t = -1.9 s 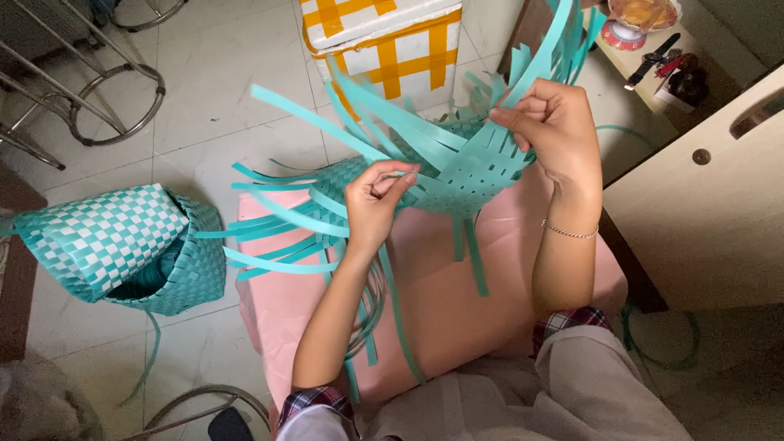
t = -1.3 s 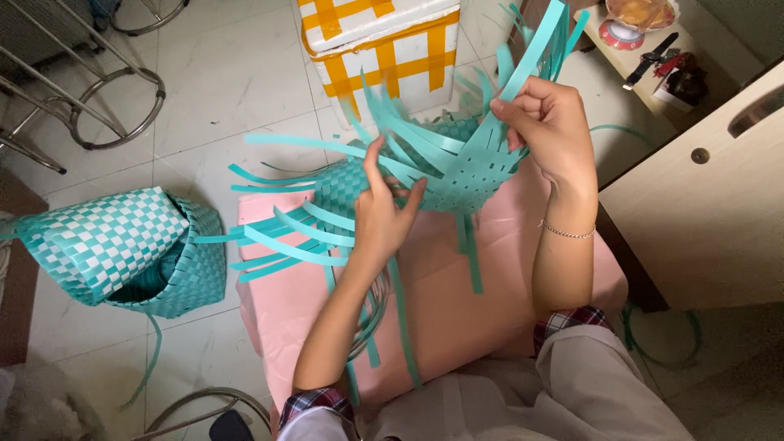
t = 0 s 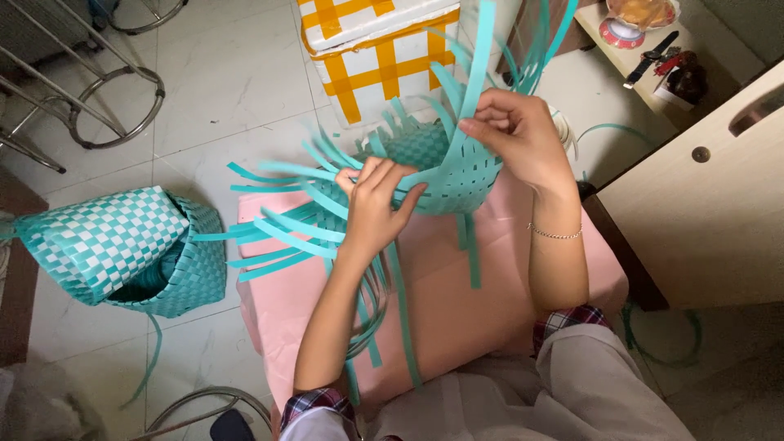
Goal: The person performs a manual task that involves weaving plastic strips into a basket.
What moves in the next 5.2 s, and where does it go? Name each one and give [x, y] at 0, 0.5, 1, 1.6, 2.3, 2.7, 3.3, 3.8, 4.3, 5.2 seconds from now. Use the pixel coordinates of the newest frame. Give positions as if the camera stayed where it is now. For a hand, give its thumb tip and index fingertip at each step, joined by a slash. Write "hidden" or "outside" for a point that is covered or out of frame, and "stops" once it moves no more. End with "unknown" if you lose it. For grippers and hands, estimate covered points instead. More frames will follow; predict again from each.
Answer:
partly woven teal plastic basket: [429, 169] [428, 170] [421, 170] [416, 170] [421, 170] [423, 169] [422, 170] [422, 166] [417, 167] [412, 166]
left hand: [426, 185]/[417, 177] [413, 182]/[411, 183] [409, 178]/[409, 174] [392, 174]/[405, 174] [407, 204]/[399, 195] [413, 204]/[405, 202] [411, 227]/[422, 230] [424, 188]/[420, 187] [402, 167]/[426, 173] [416, 180]/[396, 208]
right hand: [469, 124]/[469, 123] [467, 119]/[467, 116] [445, 157]/[447, 145] [432, 185]/[441, 164] [453, 148]/[496, 163] [457, 126]/[490, 146] [467, 111]/[491, 122] [458, 133]/[489, 143] [437, 134]/[470, 137] [434, 186]/[430, 147]

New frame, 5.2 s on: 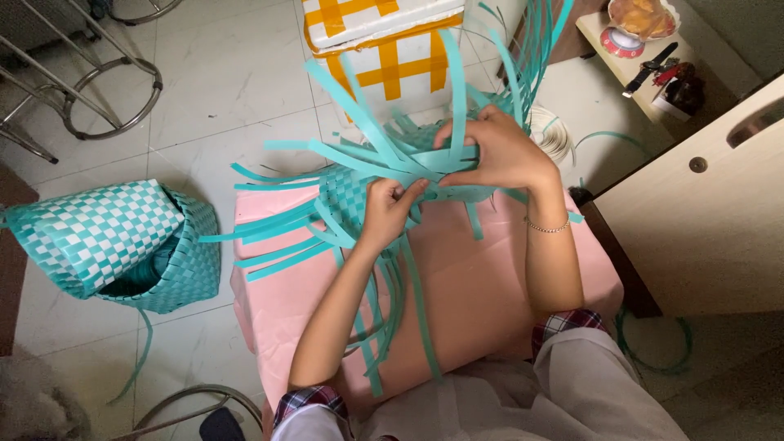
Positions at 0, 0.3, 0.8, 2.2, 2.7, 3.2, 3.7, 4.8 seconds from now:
left hand: [422, 180]/[401, 207] [422, 176]/[397, 211] [422, 189]/[404, 189] [408, 169]/[341, 148] [414, 160]/[330, 126] [425, 173]/[420, 168] [414, 174]/[412, 172] [411, 174]/[408, 182]
right hand: [441, 187]/[438, 148] [440, 180]/[435, 160] [458, 145]/[460, 139] [444, 181]/[451, 173] [451, 192]/[448, 181] [439, 169]/[441, 158] [433, 164]/[435, 155] [445, 163]/[437, 150]

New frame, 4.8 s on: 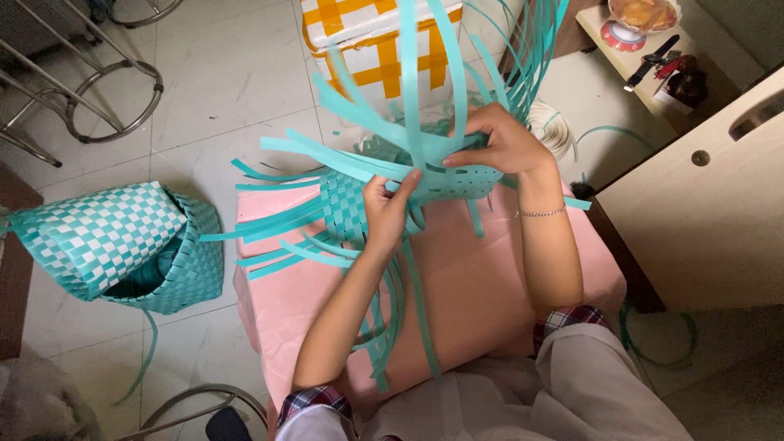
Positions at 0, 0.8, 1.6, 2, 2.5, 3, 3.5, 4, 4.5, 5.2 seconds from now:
left hand: [409, 174]/[407, 181] [421, 175]/[418, 188] [421, 177]/[412, 185] [405, 171]/[406, 180] [416, 164]/[415, 201] [414, 178]/[416, 180] [416, 166]/[396, 197] [383, 163]/[362, 194] [384, 162]/[388, 175] [368, 153]/[340, 124]
right hand: [443, 162]/[435, 150] [439, 171]/[430, 159] [433, 171]/[425, 149] [439, 163]/[432, 154] [434, 155]/[426, 147] [425, 141]/[415, 118] [419, 149]/[419, 119] [461, 104]/[474, 99] [438, 115]/[456, 74] [460, 104]/[480, 81]

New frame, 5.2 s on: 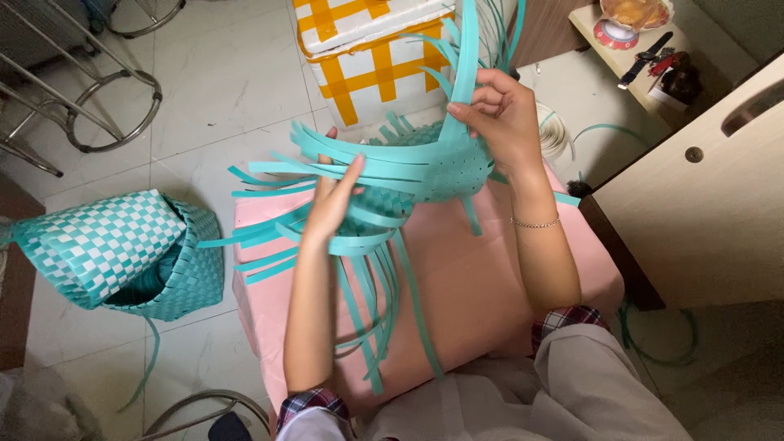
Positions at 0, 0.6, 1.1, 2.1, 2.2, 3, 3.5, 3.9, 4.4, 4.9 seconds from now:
left hand: [361, 157]/[334, 128] [250, 169]/[197, 152] [437, 196]/[419, 174] [389, 153]/[376, 183] [391, 153]/[378, 184] [374, 148]/[370, 175] [379, 149]/[377, 174] [382, 151]/[376, 180] [396, 155]/[383, 182] [400, 159]/[386, 183]
right hand: [452, 106]/[470, 83] [438, 111]/[455, 81] [416, 160]/[416, 139] [427, 197]/[450, 173] [424, 198]/[451, 173] [441, 188]/[461, 162] [440, 188]/[459, 176] [439, 189]/[455, 165] [441, 191]/[454, 171] [444, 192]/[456, 175]

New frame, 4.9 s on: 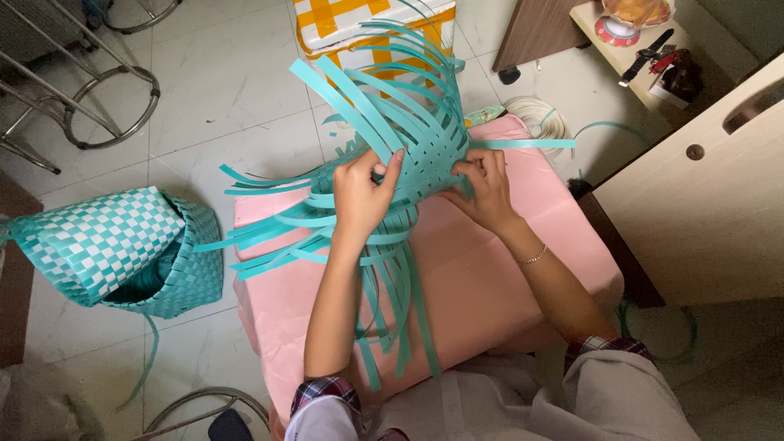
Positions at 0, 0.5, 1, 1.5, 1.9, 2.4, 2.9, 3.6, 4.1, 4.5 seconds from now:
left hand: [398, 154]/[385, 178] [401, 155]/[386, 179] [404, 157]/[388, 180] [418, 169]/[401, 184] [431, 178]/[415, 192] [435, 179]/[416, 195] [439, 182]/[422, 197] [442, 190]/[428, 201] [444, 191]/[427, 203] [438, 204]/[420, 200]
right hand: [442, 187]/[454, 170] [440, 188]/[460, 156] [442, 193]/[457, 154] [440, 194]/[456, 158] [441, 192]/[459, 167] [440, 192]/[462, 157] [443, 194]/[459, 170] [469, 182]/[487, 132] [490, 162]/[475, 156] [493, 164]/[470, 154]

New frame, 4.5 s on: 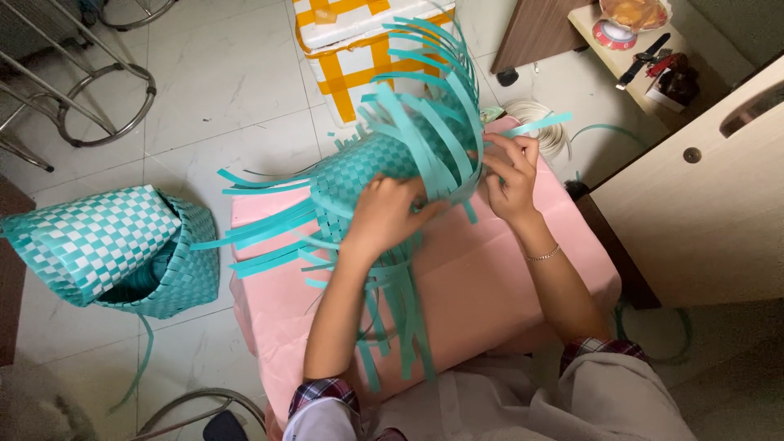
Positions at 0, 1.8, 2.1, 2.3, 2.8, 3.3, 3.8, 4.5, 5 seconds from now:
left hand: [440, 207]/[421, 203] [413, 216]/[406, 228] [413, 218]/[408, 227] [413, 219]/[408, 224] [420, 220]/[414, 220] [398, 197]/[400, 198] [395, 197]/[388, 187] [338, 242]/[313, 197] [355, 348]/[360, 292]

